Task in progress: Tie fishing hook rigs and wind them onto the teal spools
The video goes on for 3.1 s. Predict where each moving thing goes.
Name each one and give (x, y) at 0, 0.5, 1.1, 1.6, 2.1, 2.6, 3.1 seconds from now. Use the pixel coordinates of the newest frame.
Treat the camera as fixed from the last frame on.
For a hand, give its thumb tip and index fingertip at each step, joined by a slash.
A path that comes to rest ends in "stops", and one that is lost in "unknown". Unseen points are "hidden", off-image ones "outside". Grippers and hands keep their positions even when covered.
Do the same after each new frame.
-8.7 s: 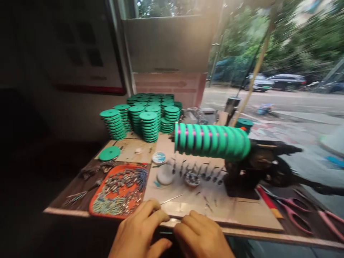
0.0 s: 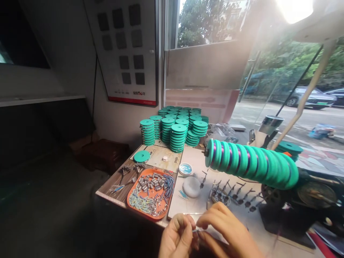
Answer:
left hand: (192, 225)/(193, 229) (198, 235)/(192, 232) (197, 241)/(201, 246) (204, 245)/(204, 257) (202, 245)/(203, 257) (205, 253)/outside (207, 256)/outside
right hand: (203, 227)/(201, 235) (200, 234)/(199, 241) (203, 235)/(206, 246) (203, 236)/(205, 247) (207, 242)/(204, 245) (201, 244)/(199, 249) (202, 246)/(200, 251)

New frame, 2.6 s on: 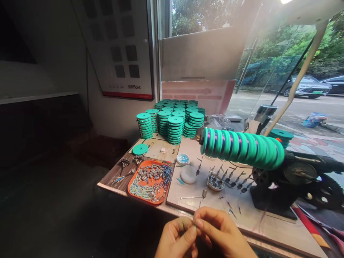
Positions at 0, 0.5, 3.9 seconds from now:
fishing rig with grey sinker: (204, 193) (201, 193) (223, 202)
left hand: (198, 228)/(204, 242) (200, 230)/(207, 244) (235, 243)/(234, 255)

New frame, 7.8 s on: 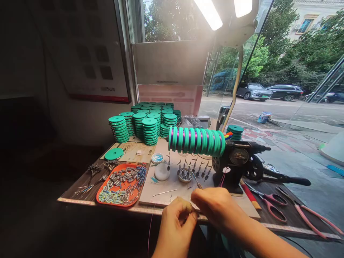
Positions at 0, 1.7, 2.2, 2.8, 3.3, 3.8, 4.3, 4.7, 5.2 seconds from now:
fishing rig with grey sinker: (199, 186) (191, 190) (192, 190) (188, 191) (183, 192) (188, 190) (179, 188) (179, 185) (178, 188)
thin pink thread: (195, 210) (208, 225) (204, 226) (183, 207) (197, 227) (191, 221) (189, 222) (184, 219) (188, 224)
left hand: (198, 212)/(198, 225) (210, 228)/(206, 231) (208, 230)/(203, 231) (185, 226)/(194, 217) (197, 230)/(193, 227) (188, 230)/(197, 234) (189, 227)/(186, 225) (185, 224)/(192, 230) (189, 227)/(186, 225)
right hand: (195, 198)/(199, 211) (215, 236)/(208, 248) (209, 236)/(206, 243) (182, 204)/(186, 209) (213, 247)/(203, 243) (191, 251)/outside (198, 238)/(188, 234) outside (193, 229)/(185, 231)

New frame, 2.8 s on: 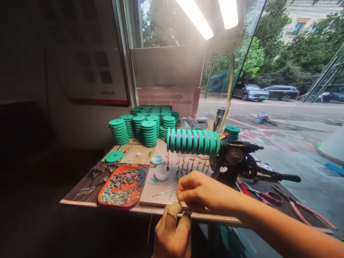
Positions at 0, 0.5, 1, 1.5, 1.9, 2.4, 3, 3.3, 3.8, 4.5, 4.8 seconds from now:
fishing rig with grey sinker: (186, 190) (182, 190) (187, 188) (178, 186) (178, 184) (177, 187) (176, 187) (175, 187) (180, 187) (177, 187) (180, 187)
thin pink thread: (182, 204) (195, 222) (189, 217) (188, 218) (183, 215) (187, 219) (170, 207) (186, 219) (185, 218) (188, 219) (190, 217)
left hand: (184, 222)/(193, 214) (195, 225)/(192, 223) (187, 226)/(196, 230) (188, 223)/(185, 221) (184, 221)/(190, 226) (188, 223)/(185, 221) (178, 223)/(187, 218) (186, 222)/(184, 220) (183, 222)/(190, 228) (188, 221)/(184, 219) (189, 223)/(185, 221)
right hand: (181, 201)/(184, 205) (209, 239)/(201, 237) (189, 243)/(193, 257) (195, 232)/(186, 229) (190, 249)/outside (191, 223)/(184, 226) (164, 194)/(167, 200) (188, 216)/(180, 218) (187, 250)/outside (195, 243)/(187, 240) (198, 244)/(189, 241)

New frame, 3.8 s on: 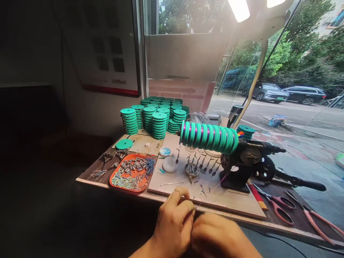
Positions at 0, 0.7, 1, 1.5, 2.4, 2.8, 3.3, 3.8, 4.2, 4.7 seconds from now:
fishing rig with grey sinker: (190, 179) (187, 179) (191, 179) (193, 181) (194, 180) (192, 180) (189, 178) (191, 179) (193, 181) (196, 184)
thin pink thread: (195, 209) (197, 210) (200, 209) (197, 212) (200, 210) (184, 198) (196, 206) (194, 206) (186, 198) (206, 216)
left hand: (192, 212)/(198, 219) (197, 212)/(193, 210) (199, 214)/(195, 211) (193, 214)/(198, 222) (199, 214)/(197, 215) (183, 210)/(193, 206) (193, 209)/(198, 218) (188, 215)/(198, 214) (191, 212)/(197, 218) (204, 219)/(200, 219)
right hand: (198, 237)/(198, 253) (203, 233)/(195, 229) (208, 235)/(198, 230) unknown

